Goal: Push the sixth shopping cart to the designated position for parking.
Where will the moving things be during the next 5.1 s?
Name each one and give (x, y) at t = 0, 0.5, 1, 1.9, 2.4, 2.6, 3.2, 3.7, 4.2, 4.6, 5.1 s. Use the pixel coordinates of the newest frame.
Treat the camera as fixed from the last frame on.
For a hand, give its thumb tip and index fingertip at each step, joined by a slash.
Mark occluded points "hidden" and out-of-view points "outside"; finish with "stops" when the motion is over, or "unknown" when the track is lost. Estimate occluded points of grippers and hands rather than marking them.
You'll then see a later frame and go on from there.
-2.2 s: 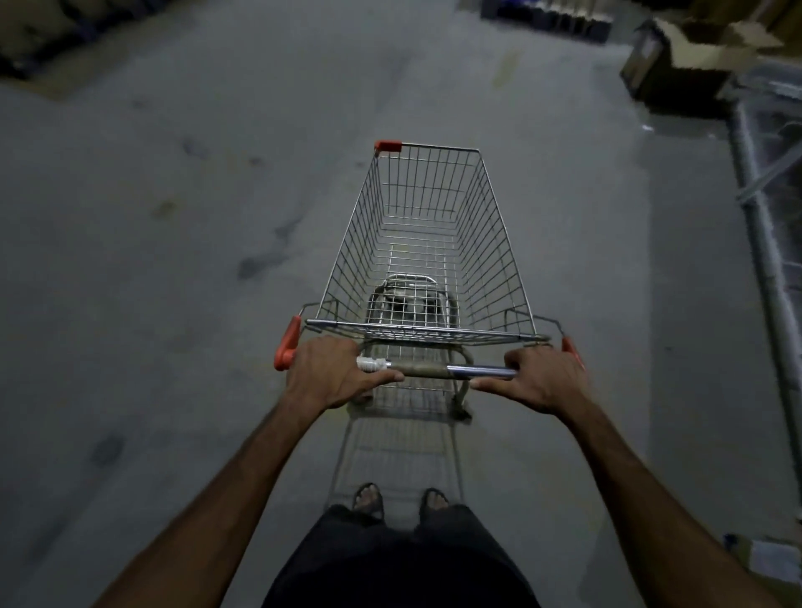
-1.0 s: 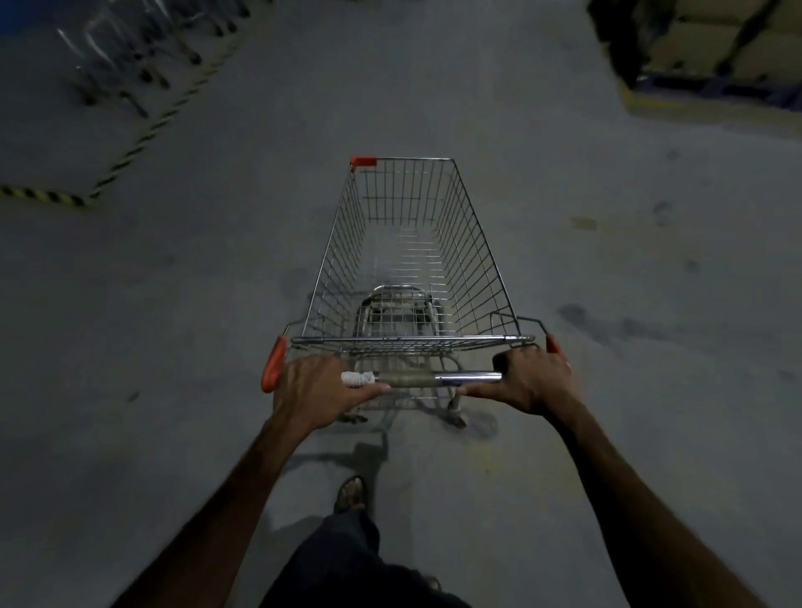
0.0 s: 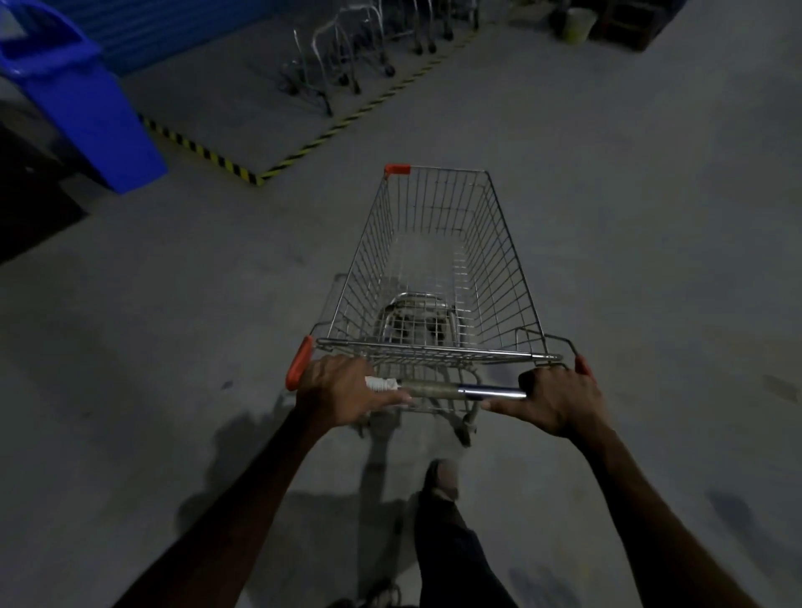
wire shopping cart with one red front corner: (430, 288) (410, 220) (381, 177) (338, 102) (321, 73) (311, 63) (290, 38) (276, 20) (260, 5) outside outside
left hand: (408, 392)/(354, 388) (402, 269)/(365, 280) (376, 201)/(343, 212) (331, 90)/(308, 110) (315, 52)/(298, 75) (302, 41)/(285, 64) (277, 13)/(268, 24) outside outside outside outside
right hand: (485, 402)/(532, 405) (464, 269)/(502, 276) (427, 190)/(461, 198) (369, 86)/(394, 97) (348, 48)/(371, 56) (335, 36)/(358, 46) (306, 9)/(328, 22) outside outside outside outside

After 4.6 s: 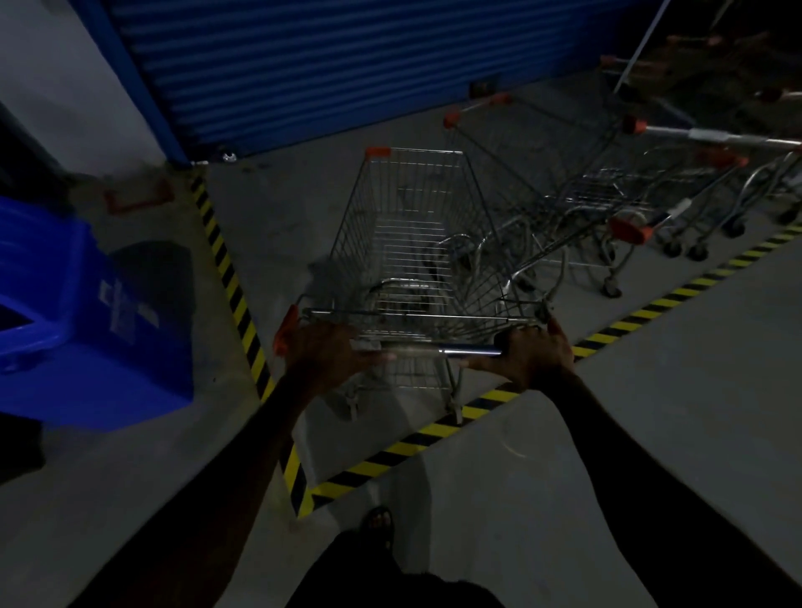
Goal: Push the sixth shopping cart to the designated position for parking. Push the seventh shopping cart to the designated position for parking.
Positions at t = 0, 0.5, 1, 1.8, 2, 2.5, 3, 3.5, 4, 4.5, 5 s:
wire shopping cart with one red front corner: (414, 261) (403, 242) (398, 255) (398, 255) (398, 255) (398, 255) (398, 255) (398, 255) (406, 246) (411, 258) (405, 286)
left hand: (394, 350)/(356, 351) (388, 327)/(366, 311) (522, 375)/(511, 341) (783, 487)/(767, 442) outside outside (551, 318)/(546, 284) (454, 304)/(437, 277) (423, 317)/(385, 307) (432, 341)/(383, 337) (440, 393)/(396, 420)
right hand: (462, 359)/(506, 365) (481, 325)/(501, 325) (607, 384)/(622, 369) outside outside outside (643, 321)/(663, 300) (529, 279)/(536, 260) (485, 325)/(495, 323) (476, 344)/(513, 346) (513, 376)/(539, 367)

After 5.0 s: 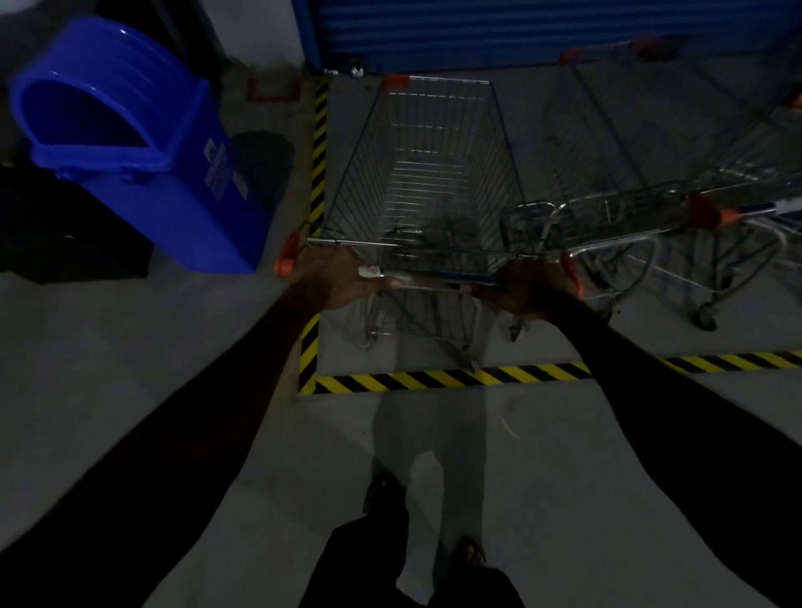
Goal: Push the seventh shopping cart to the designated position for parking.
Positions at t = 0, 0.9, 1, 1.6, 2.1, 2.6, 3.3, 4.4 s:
wire shopping cart with one red front corner: (429, 198) (442, 310) (443, 320) (423, 234) (409, 199) (409, 201) (413, 210) (413, 210)
left hand: (396, 279)/(349, 288) (431, 508)/(357, 506) (429, 522)/(353, 527) (412, 358)/(349, 362) (384, 290)/(328, 306) (387, 292)/(336, 308) (459, 375)/(450, 351) (785, 405)/(764, 370)
right hand: (466, 286)/(511, 303) (534, 516)/(574, 494) (542, 531)/(584, 516) (488, 349)/(536, 361) (452, 291)/(505, 299) (456, 288)/(503, 299) (568, 390)/(589, 366) outside

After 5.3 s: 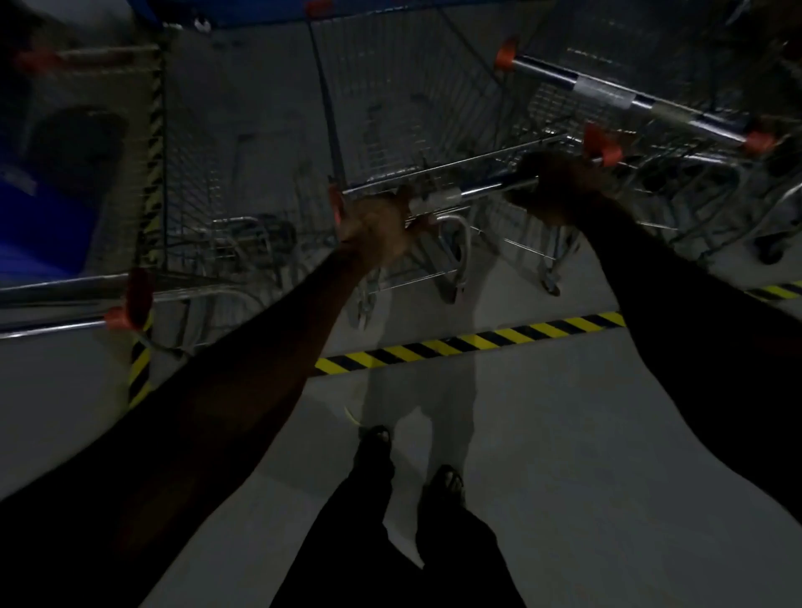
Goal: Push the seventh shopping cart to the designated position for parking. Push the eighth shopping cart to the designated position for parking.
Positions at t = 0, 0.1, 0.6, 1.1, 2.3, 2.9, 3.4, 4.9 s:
wire shopping cart with red corners: (420, 132) (418, 137) (417, 190) (408, 274) (366, 210) (346, 172) (350, 181) (346, 181)
left hand: (430, 217)/(404, 198) (428, 219)/(398, 215) (425, 313)/(359, 335) (405, 488)/(334, 482) (346, 359)/(287, 372) (324, 286)/(263, 310) (321, 292)/(270, 311) (549, 394)/(543, 367)
right hand: (510, 196)/(522, 189) (509, 199)/(519, 197) (509, 304)/(561, 305) (513, 456)/(549, 430) (433, 351)/(487, 343) (405, 273)/(445, 273) (409, 280)/(452, 279) (635, 383)/(650, 362)

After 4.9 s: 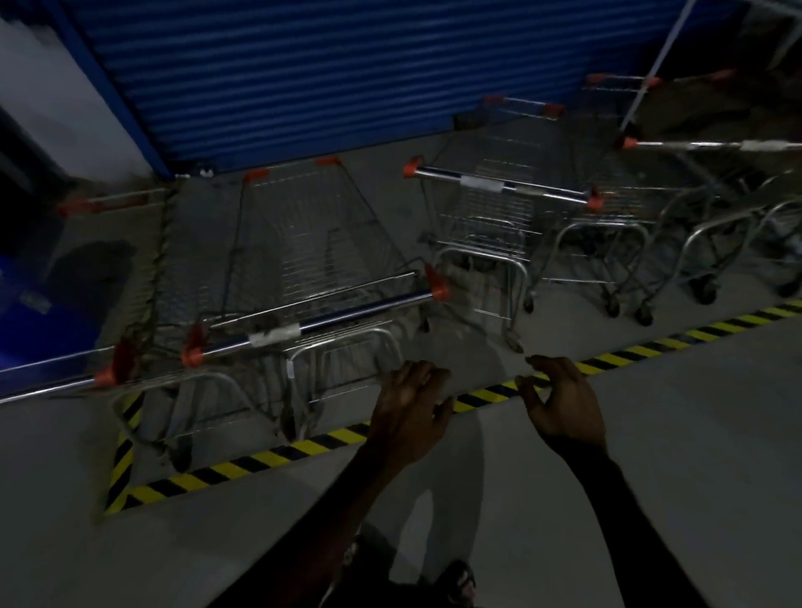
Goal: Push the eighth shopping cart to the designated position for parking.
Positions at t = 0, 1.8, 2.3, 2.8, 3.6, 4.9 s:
wire shopping cart with red corners and white handle label: (501, 194) (504, 168) (510, 186) (539, 229) (572, 322) (496, 219)
right hand: (520, 380)/(530, 363) (532, 182)/(564, 217) (592, 206)/(628, 221) (659, 273)/(695, 280) (779, 431)/(765, 422) (605, 249)/(611, 261)

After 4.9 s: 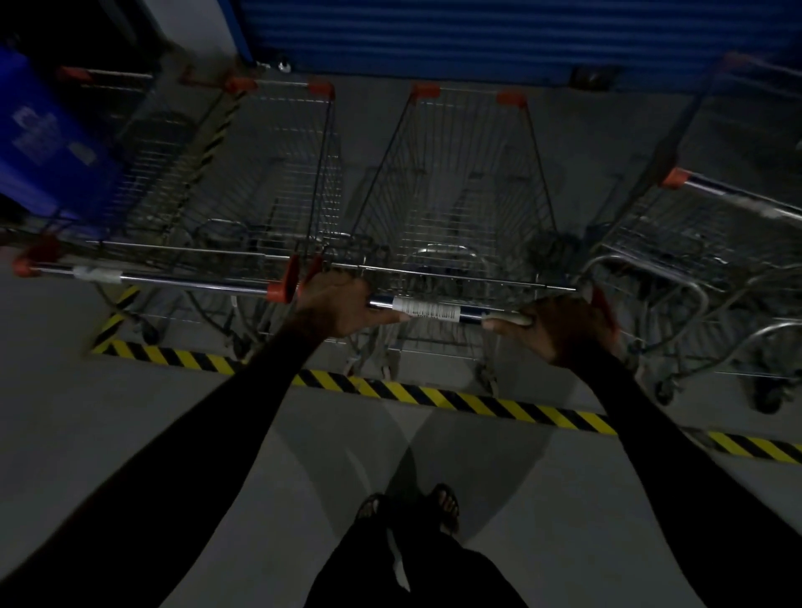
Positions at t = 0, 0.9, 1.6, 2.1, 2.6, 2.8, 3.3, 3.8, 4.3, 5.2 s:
wire shopping cart with red corners: (727, 201) (727, 201) (727, 201) (727, 201) (727, 201) (727, 201) (727, 201) (727, 201) (766, 179) (760, 276)
left hand: (411, 314)/(368, 303) (403, 318)/(364, 313) (399, 312)/(372, 305) (422, 326)/(422, 308) (554, 460)/(550, 439) (629, 485)/(623, 463) outside/(799, 443) outside/(792, 244) (798, 202)/(713, 213) outside/(762, 371)
right hand: (490, 321)/(525, 335) (482, 321)/(520, 334) (483, 322)/(531, 337) (542, 338)/(564, 323) (637, 493)/(667, 482) (726, 533)/(760, 524) outside outside outside outside

